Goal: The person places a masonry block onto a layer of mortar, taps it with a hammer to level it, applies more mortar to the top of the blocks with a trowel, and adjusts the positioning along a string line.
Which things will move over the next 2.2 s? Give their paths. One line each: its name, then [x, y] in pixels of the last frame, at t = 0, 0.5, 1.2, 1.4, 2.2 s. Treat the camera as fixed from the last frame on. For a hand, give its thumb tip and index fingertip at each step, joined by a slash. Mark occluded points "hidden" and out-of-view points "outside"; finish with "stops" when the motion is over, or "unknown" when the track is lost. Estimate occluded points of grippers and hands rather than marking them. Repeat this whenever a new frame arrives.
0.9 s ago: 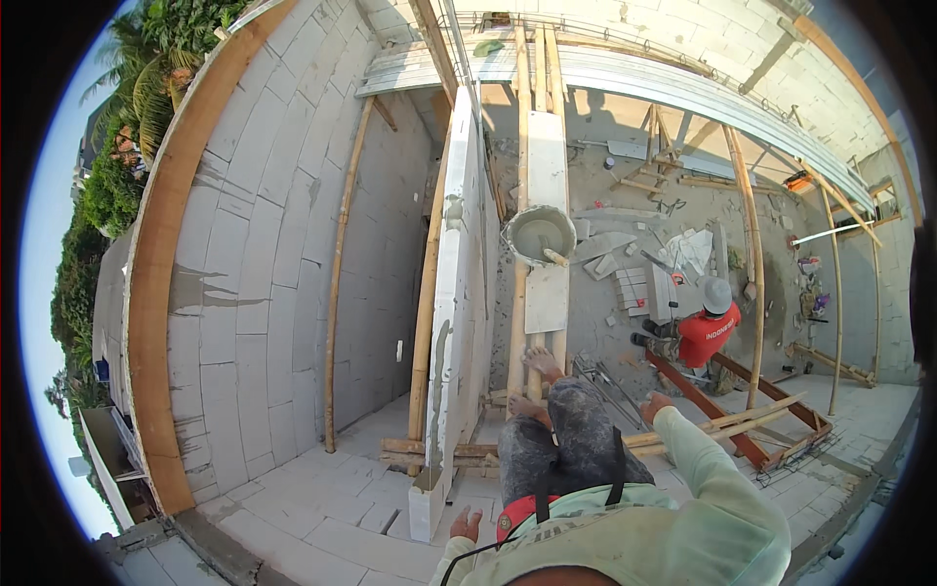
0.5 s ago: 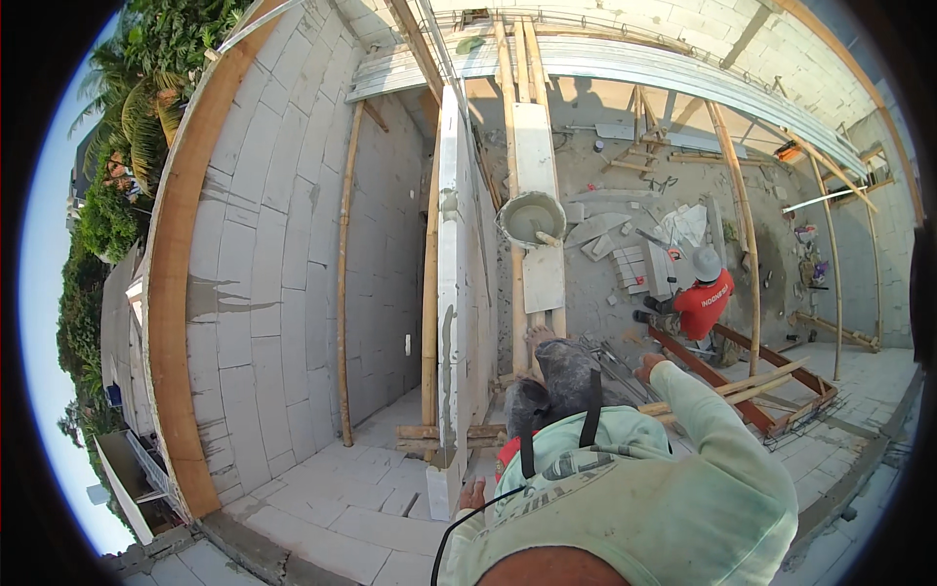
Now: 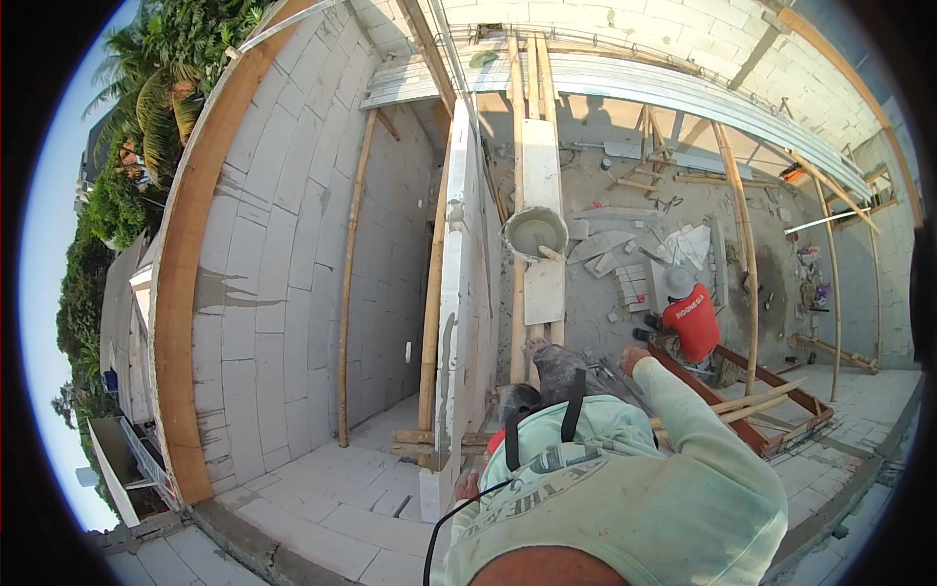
left hand: [477, 470]/[469, 464] [464, 475]/[460, 470] [454, 465]/[449, 462] [459, 466]/[451, 462] [464, 460]/[456, 456]
right hand: [617, 364]/[626, 356] [610, 376]/[619, 368] stops

